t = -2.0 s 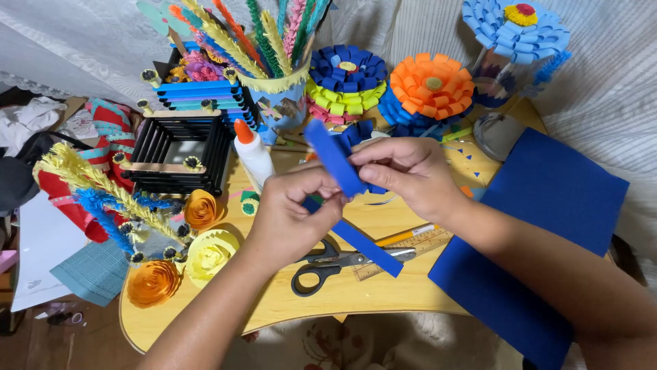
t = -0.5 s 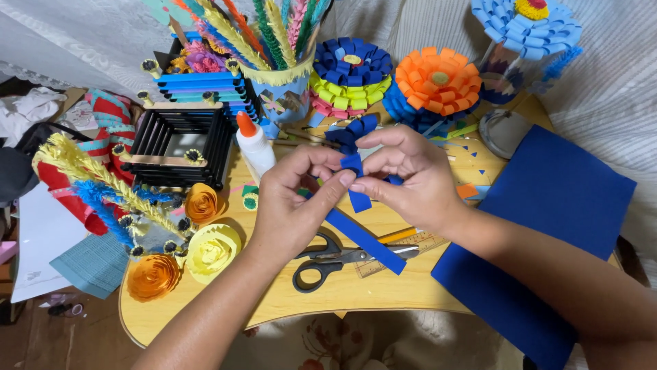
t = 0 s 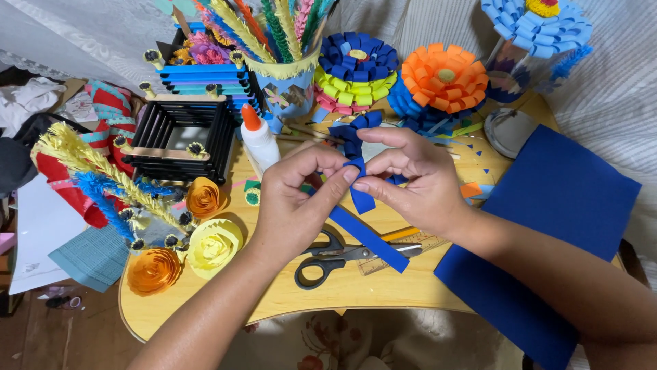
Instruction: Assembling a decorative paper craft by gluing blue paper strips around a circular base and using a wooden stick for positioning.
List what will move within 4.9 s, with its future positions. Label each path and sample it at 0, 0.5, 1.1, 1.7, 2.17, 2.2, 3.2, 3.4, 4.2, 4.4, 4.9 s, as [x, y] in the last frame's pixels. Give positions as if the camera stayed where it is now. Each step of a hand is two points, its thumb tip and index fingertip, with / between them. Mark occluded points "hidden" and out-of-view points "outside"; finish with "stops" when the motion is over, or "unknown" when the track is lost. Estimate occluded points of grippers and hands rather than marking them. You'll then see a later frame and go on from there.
black-handled scissors: [347, 255] [347, 255] [347, 255] [347, 255] [347, 256] [347, 256] [298, 237] [310, 233] [323, 235] [338, 290] [282, 273]
short blue paper strip: [359, 185] [359, 189] [368, 165] [371, 159] [363, 176] [363, 176] [369, 166] [368, 168] [361, 180] [369, 178] [346, 206]
left hand: [354, 166]/[354, 173] [345, 164]/[349, 166] [350, 185]/[351, 190] [309, 260]/[328, 235] [309, 259]/[331, 246] [308, 258]/[330, 246] [242, 273]/[279, 214] [254, 266]/[291, 208] [263, 265]/[307, 219] [276, 303]/[328, 279] [228, 307]/[258, 280]
right hand: [360, 181]/[360, 134] [357, 188]/[361, 155] [366, 164]/[365, 154] [370, 157]/[368, 150] [366, 175]/[359, 177] [367, 175]/[360, 177] [367, 171]/[363, 147] [365, 175]/[361, 150] [357, 183]/[353, 158] [366, 177]/[358, 156] [357, 205]/[349, 208]

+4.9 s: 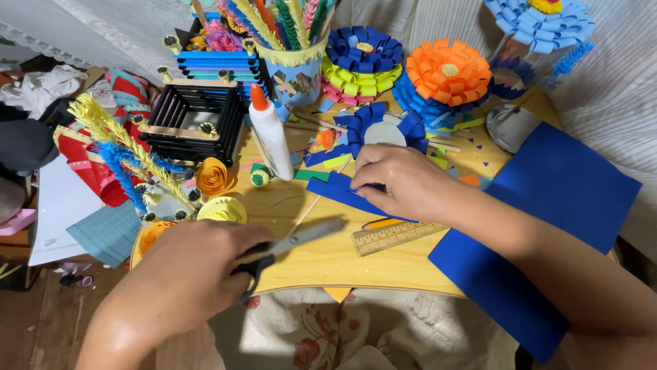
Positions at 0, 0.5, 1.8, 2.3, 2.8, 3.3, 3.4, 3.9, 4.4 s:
black-handled scissors: [285, 245] [288, 226] [347, 85] [324, 97] [336, 100] [336, 101] [337, 101] [341, 104] [342, 104]
short blue paper strip: [349, 187] [348, 188] [368, 181] stops
long blue paper strip: [359, 202] [351, 199] [379, 87] [355, 113] [372, 118] [370, 124] [369, 125] stops
left hand: [235, 274]/[263, 252] [250, 265]/[262, 245] [367, 116]/[344, 77] [351, 123]/[319, 88] [358, 131]/[329, 91] [360, 134]/[333, 92] [361, 135]/[334, 91] [363, 138]/[338, 97] [364, 137]/[339, 97]
right hand: [359, 189]/[352, 191] [349, 220]/[351, 195] [392, 119]/[395, 123] [375, 163]/[380, 138] [376, 152]/[386, 143] [374, 153]/[392, 154] [373, 155]/[388, 153] [377, 149]/[389, 155] [377, 151]/[389, 157]

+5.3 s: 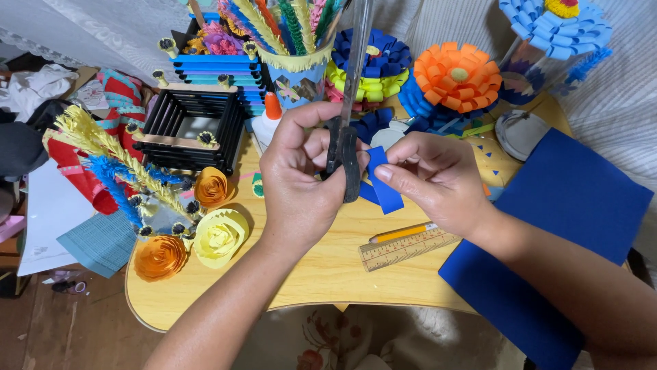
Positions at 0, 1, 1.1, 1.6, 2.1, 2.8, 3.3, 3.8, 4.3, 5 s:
black-handled scissors: [346, 121] [384, 168] [383, 169] [384, 172] [382, 185] [392, 237] [387, 250] [378, 257] stops
white glue bottle with orange cap: [268, 125] [268, 125] [268, 125] [268, 125] [268, 125] [268, 125] [268, 125] [268, 125] [267, 134] [310, 100]
long blue paper strip: [385, 180] [469, 82] [460, 87] [446, 109] [417, 133] [414, 138] [395, 194] [373, 208] [395, 189] [394, 191]
left hand: [366, 153]/[339, 112] [332, 201]/[369, 159] [332, 202]/[366, 161] [329, 204]/[366, 162] [332, 216]/[372, 175] [341, 246]/[371, 223] [346, 280]/[362, 247] [339, 258]/[353, 249] [302, 198]/[318, 147] [336, 151]/[309, 82]
right hand: [380, 171]/[392, 177] [474, 100]/[474, 68] [468, 109]/[465, 74] [452, 130]/[442, 103] [422, 151]/[411, 127] [418, 147]/[406, 130] [387, 189]/[366, 155] [365, 207]/[367, 201] [381, 179]/[385, 175] [399, 184]/[395, 189]

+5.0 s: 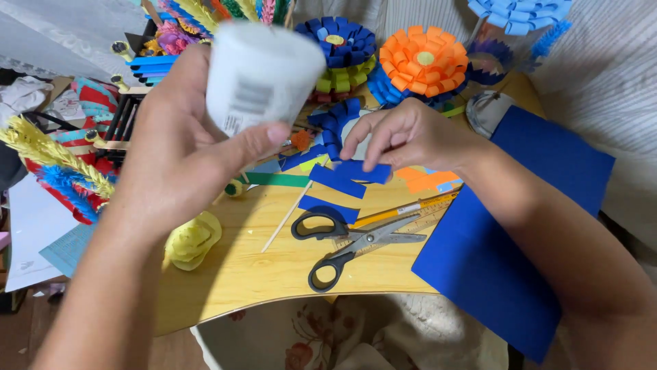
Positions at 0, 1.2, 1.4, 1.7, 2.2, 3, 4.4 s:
white glue bottle with orange cap: [262, 82] [231, 89] [240, 96] [250, 99] [254, 103] stops
long blue paper strip: [364, 172] [360, 192] [359, 192] [360, 190] [358, 195] [360, 194] [358, 200]
left hand: [288, 131]/[257, 64] [278, 142]/[251, 103] [282, 144]/[260, 108] [290, 144]/[264, 106] [290, 144]/[269, 106] [293, 150]/[268, 107] [292, 153]/[269, 109]
right hand: [370, 164]/[365, 169] [349, 186]/[337, 176] [352, 190]/[333, 176] [350, 190]/[339, 180] [359, 196]/[337, 181] [359, 195]/[337, 181] [358, 202]/[334, 189]

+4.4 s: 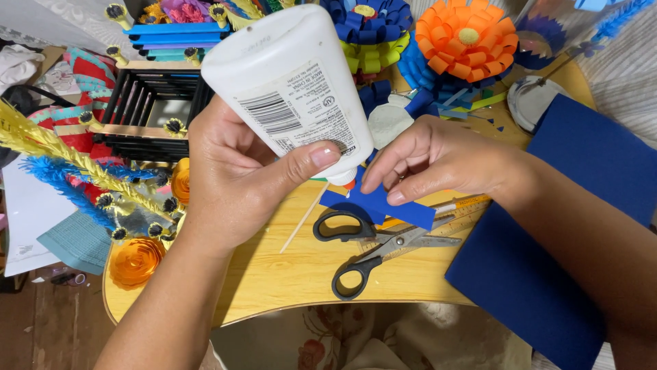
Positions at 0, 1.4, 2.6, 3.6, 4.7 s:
white glue bottle with orange cap: [294, 95] [224, 62] [254, 110] stops
long blue paper strip: [391, 203] [381, 136] [397, 132] [382, 119] [376, 140]
left hand: [332, 155]/[305, 99] [281, 106]/[235, 59] [260, 149]/[287, 142] [385, 149]/[361, 116] [381, 152]/[371, 155]
right hand: [391, 205]/[363, 189] [403, 142]/[372, 112] [414, 148]/[388, 112] [388, 146]/[387, 114] [385, 142]/[380, 105]

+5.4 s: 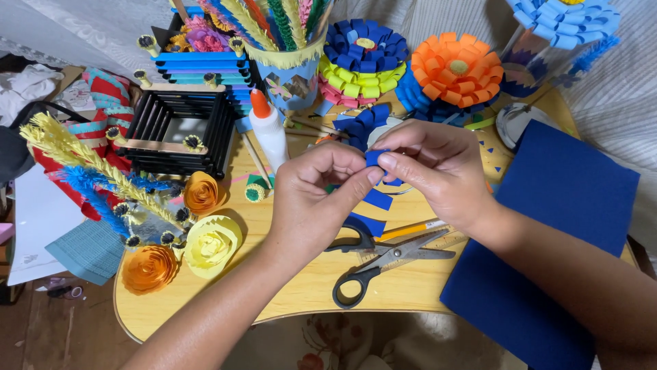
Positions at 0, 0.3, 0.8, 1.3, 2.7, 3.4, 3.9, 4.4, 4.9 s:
left hand: [383, 171]/[374, 172] [372, 162]/[363, 155] [368, 160]/[366, 160] [368, 161]/[369, 162] [365, 167]/[365, 172] [372, 174]/[373, 154] [382, 182]/[374, 150] [385, 181]/[370, 154] [378, 180]/[366, 136]
right hand: [382, 159]/[377, 152] [378, 161]/[373, 154] [379, 162]/[376, 157] [378, 162]/[376, 158] [376, 170]/[374, 162] [394, 154]/[399, 155] [399, 147]/[395, 148] [389, 156]/[388, 161] [396, 142]/[395, 143]

